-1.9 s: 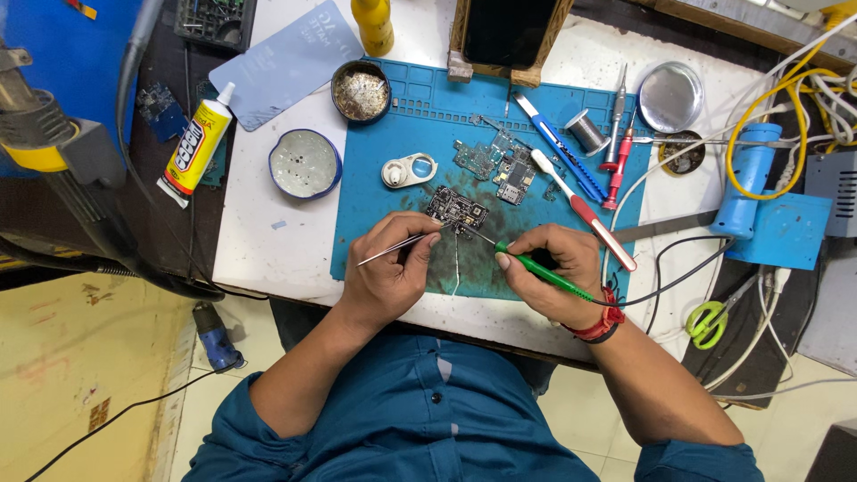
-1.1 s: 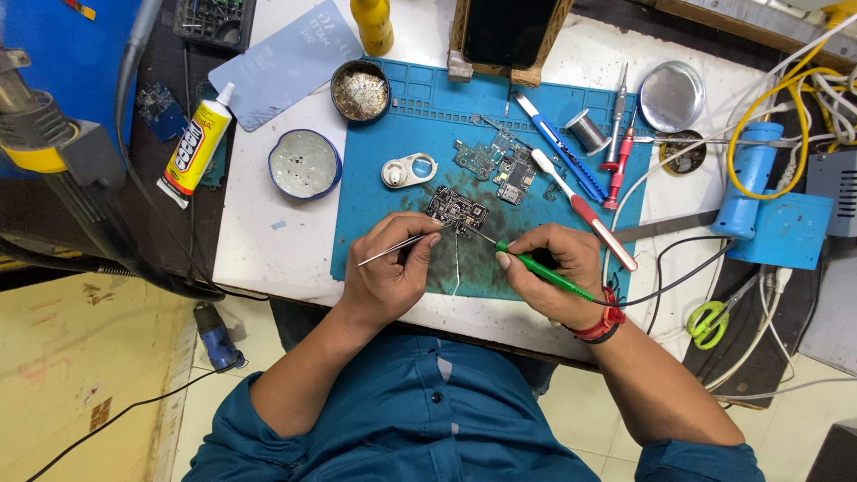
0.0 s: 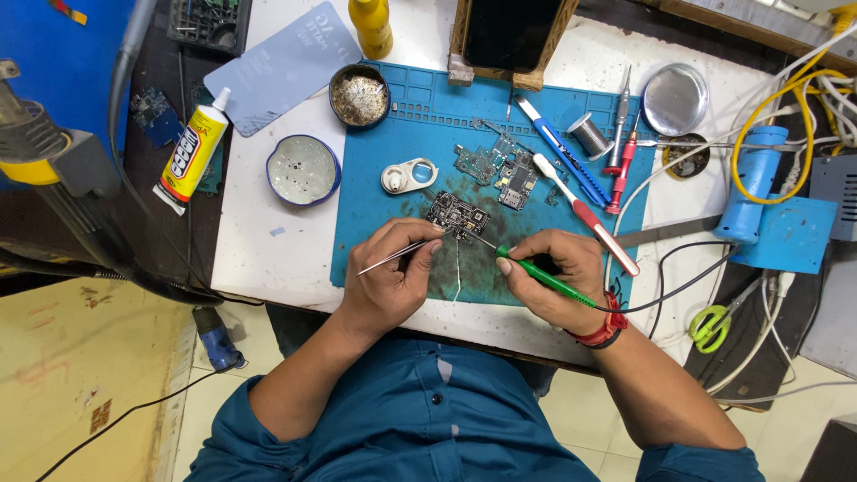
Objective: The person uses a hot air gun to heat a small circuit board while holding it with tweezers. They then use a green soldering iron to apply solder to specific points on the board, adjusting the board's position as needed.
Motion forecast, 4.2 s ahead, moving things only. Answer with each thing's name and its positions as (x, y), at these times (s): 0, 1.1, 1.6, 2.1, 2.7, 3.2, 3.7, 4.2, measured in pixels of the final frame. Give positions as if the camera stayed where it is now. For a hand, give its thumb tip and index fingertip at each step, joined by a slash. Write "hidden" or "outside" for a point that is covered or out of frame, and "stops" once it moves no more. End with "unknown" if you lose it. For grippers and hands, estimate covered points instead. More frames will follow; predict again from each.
metal tweezers: (400, 252) (397, 248) (395, 249) (396, 250) (396, 247) (388, 240) (236, 219) (255, 206)
left hand: (439, 240)/(437, 232) (434, 237)/(431, 229) (434, 236)/(431, 228) (433, 236)/(431, 229) (431, 235)/(429, 228) (422, 234)/(420, 224) (274, 191)/(264, 178) (292, 183)/(283, 171)

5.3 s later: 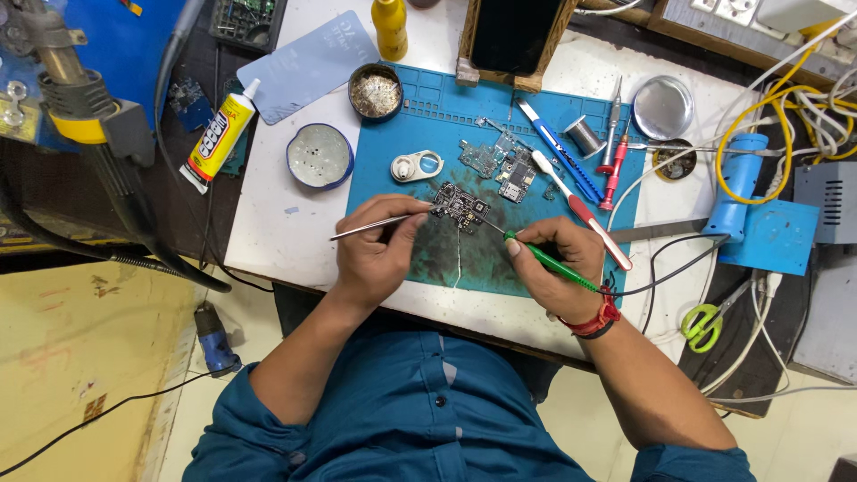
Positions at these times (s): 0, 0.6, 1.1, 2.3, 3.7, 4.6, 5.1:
metal tweezers: (383, 222) (403, 226) (405, 226) (402, 226) (379, 227) (410, 247) (415, 250)
green soldering iron: (548, 260) (541, 259) (539, 260) (537, 260) (504, 224) (534, 270) (545, 301)
small black circuit board with white wire: (459, 206) (459, 206) (459, 206) (459, 206) (462, 205) (465, 230) (467, 230)
left hand: (419, 214)/(420, 206) (438, 220)/(440, 211) (440, 221)/(441, 213) (436, 220)/(438, 211) (417, 221)/(415, 209) (446, 248)/(450, 235) (450, 247)/(451, 237)
right hand: (513, 244)/(520, 239) (509, 248)/(517, 243) (506, 247)/(514, 243) (506, 247)/(514, 242) (473, 234)/(487, 190) (529, 282)/(533, 254) (524, 289)/(534, 284)

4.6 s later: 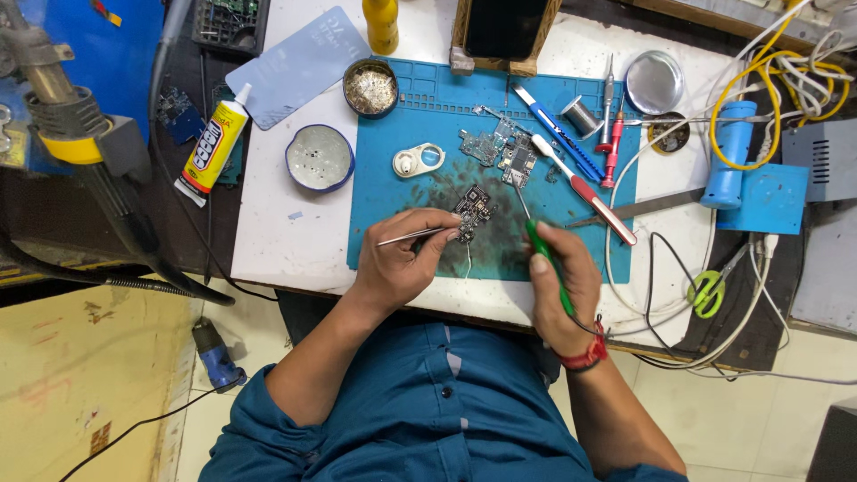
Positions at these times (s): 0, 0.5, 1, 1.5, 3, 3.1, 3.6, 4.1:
green soldering iron: (541, 246) (551, 276) (547, 277) stops
right hand: (536, 258)/(539, 230) (530, 266)/(540, 261) (522, 269)/(532, 262) (520, 270)/(530, 264) (516, 263)/(528, 262) stops

